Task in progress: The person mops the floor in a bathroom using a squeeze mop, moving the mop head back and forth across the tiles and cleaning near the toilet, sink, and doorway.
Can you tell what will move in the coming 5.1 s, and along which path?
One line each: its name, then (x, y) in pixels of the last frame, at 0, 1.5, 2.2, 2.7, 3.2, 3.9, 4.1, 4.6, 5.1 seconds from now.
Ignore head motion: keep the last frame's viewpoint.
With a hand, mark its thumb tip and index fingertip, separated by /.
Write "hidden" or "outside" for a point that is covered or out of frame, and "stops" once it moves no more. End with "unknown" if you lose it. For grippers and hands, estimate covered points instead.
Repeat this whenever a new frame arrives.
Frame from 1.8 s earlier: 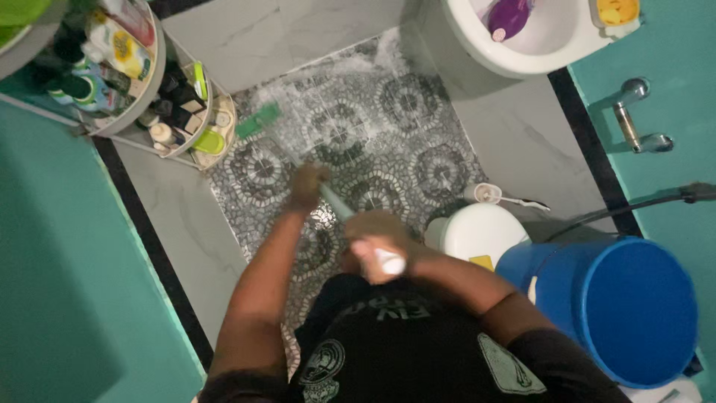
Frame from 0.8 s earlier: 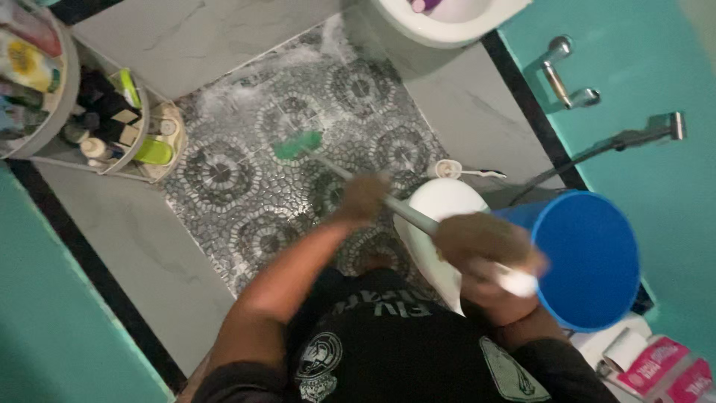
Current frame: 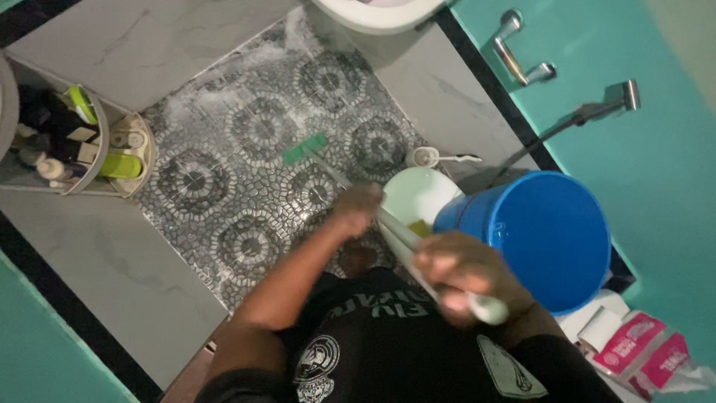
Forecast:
long-handled mop with green head: (388, 221) (263, 212) (227, 181) (192, 163) (210, 142) (231, 182) (224, 168) (236, 183) (180, 91)
left hand: (377, 206)/(376, 205) (251, 194)/(262, 198) (241, 177)/(250, 186) (214, 173)/(223, 175) (215, 165)/(228, 163) (237, 197)/(247, 196) (237, 181)/(227, 177) (235, 196)/(242, 195) (186, 115)/(194, 120)
right hand: (456, 293)/(448, 281) (304, 212)/(327, 221) (240, 89)/(260, 114) (154, 42)/(184, 69) (196, 17)/(218, 38) (244, 91)/(262, 108) (231, 46)/(241, 72) (265, 102)/(271, 115) outside

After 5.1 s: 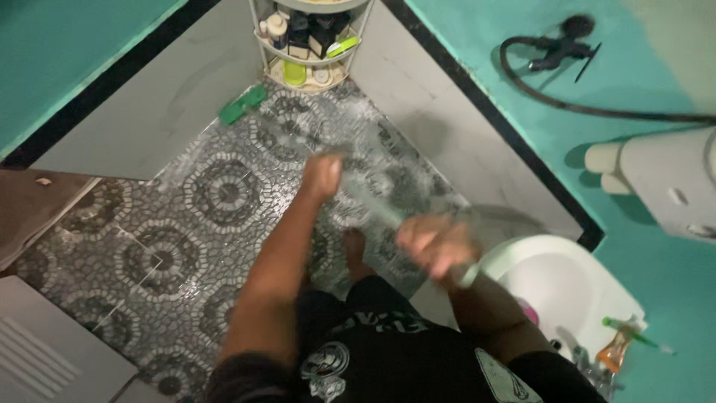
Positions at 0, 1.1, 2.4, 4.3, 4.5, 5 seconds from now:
long-handled mop with green head: (354, 187) (414, 170) (355, 187) (224, 237) (193, 247) (149, 198)
left hand: (340, 164)/(338, 165) (384, 154)/(386, 147) (333, 170)/(332, 179) (232, 211)/(231, 207) (206, 214)/(211, 212) (170, 188)/(175, 185)
right hand: (460, 272)/(433, 269) (527, 232)/(519, 235) (457, 234)/(450, 235) (229, 323)/(270, 296) (153, 334)/(210, 315) (86, 218)/(146, 209)

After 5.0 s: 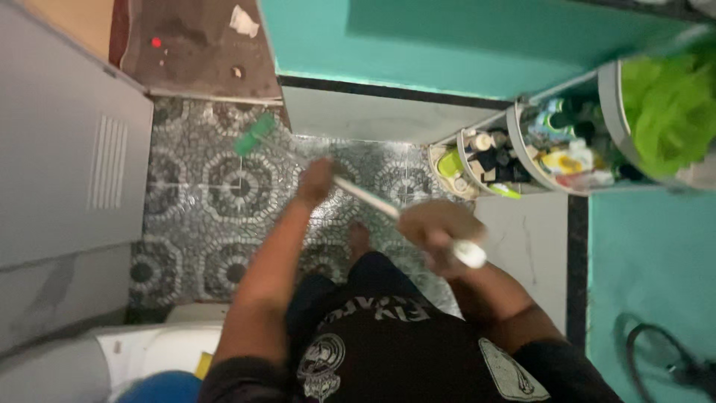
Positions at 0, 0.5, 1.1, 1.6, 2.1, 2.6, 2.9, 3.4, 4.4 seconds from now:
long-handled mop with green head: (354, 189) (365, 164) (338, 152) (331, 128) (312, 106) (262, 94) (279, 99) (299, 84) (272, 149)
left hand: (332, 172)/(335, 173) (335, 150)/(338, 150) (320, 151)/(322, 147) (310, 121)/(316, 136) (293, 108)/(296, 122) (260, 102)/(262, 108) (269, 107)/(272, 107) (284, 98)/(289, 97) (262, 155)/(267, 149)
right hand: (423, 234)/(425, 243) (460, 206)/(450, 211) (410, 167)/(402, 176) (393, 108)/(399, 133) (347, 78)/(357, 95) (312, 51)/(332, 76) (340, 80)/(339, 87) (363, 51)/(368, 69) (335, 116)/(342, 129)

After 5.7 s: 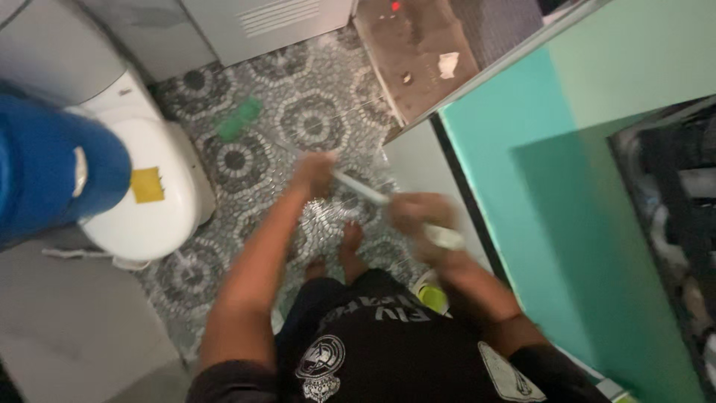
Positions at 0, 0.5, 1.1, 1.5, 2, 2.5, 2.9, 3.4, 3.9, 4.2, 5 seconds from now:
long-handled mop with green head: (345, 180) (284, 213) (278, 247) (386, 318) (419, 331) (397, 305) (412, 317) (449, 371) (486, 391) (417, 307) (378, 261)
left hand: (327, 168)/(325, 165) (285, 179)/(288, 191) (285, 213)/(286, 215) (369, 270)/(370, 270) (397, 282)/(395, 280) (384, 254)/(384, 254) (398, 254)/(394, 263) (439, 318)/(425, 319) (456, 325)/(444, 326) (416, 267)/(407, 270) (370, 225)/(365, 228)
right hand: (431, 226)/(410, 233) (319, 279)/(318, 280) (301, 337)/(309, 328) outside outside outside outside outside outside outside (449, 344)/(436, 345)

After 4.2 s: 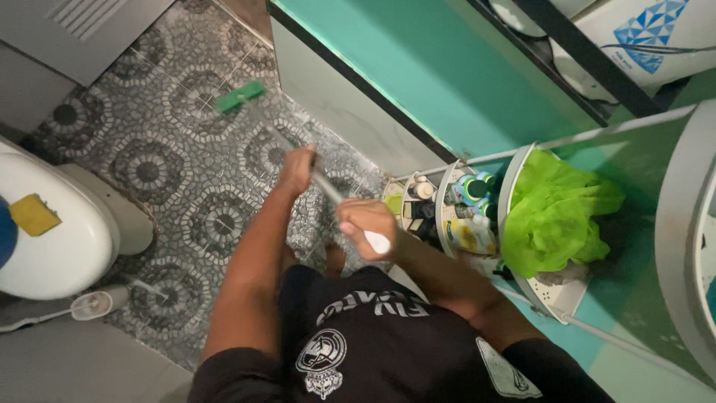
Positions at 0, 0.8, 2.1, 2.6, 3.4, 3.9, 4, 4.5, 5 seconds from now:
long-handled mop with green head: (319, 179) (249, 148) (98, 109) (91, 47) outside outside outside outside (138, 38)
left hand: (325, 158)/(323, 169) (261, 141)/(262, 149) (132, 113)/(137, 121) (128, 74)/(129, 76) outside/(140, 24) (111, 3)/(135, 33) (114, 11)/(139, 35) (180, 24)/(178, 22) (185, 63)/(188, 70)
right hand: (352, 226)/(357, 233) (274, 139)/(284, 161) (30, 71)/(47, 91) outside outside outside outside outside outside/(106, 7)

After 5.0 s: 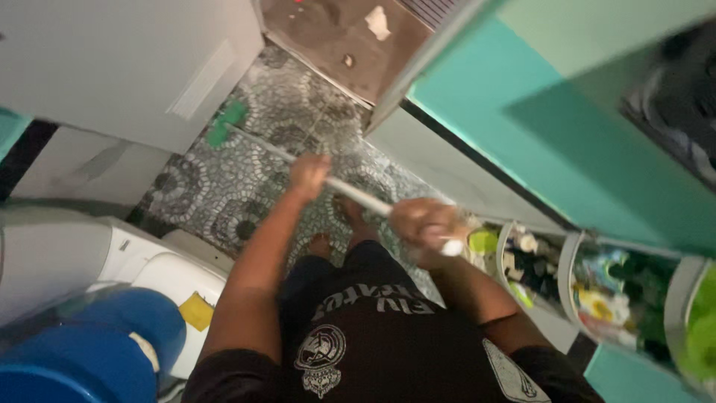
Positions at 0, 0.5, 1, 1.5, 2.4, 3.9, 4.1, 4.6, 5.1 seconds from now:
long-handled mop with green head: (340, 186) (432, 252) (457, 264) (433, 239) (420, 199) (413, 179) (467, 214) (406, 150) (384, 135)
left hand: (330, 163)/(327, 165) (394, 213)/(386, 215) (416, 220)/(412, 222) (409, 203)/(406, 203) (404, 174)/(400, 171) (396, 154)/(391, 157) (428, 190)/(423, 189) (386, 121)/(383, 139) (369, 124)/(370, 124)
right hand: (432, 234)/(422, 244) (566, 352)/(539, 342) (589, 362)/(576, 371) (522, 334)/(508, 326) (493, 274)/(481, 277) (516, 246)/(503, 257) (581, 289)/(568, 287) (516, 205)/(504, 211) (484, 183)/(480, 167)

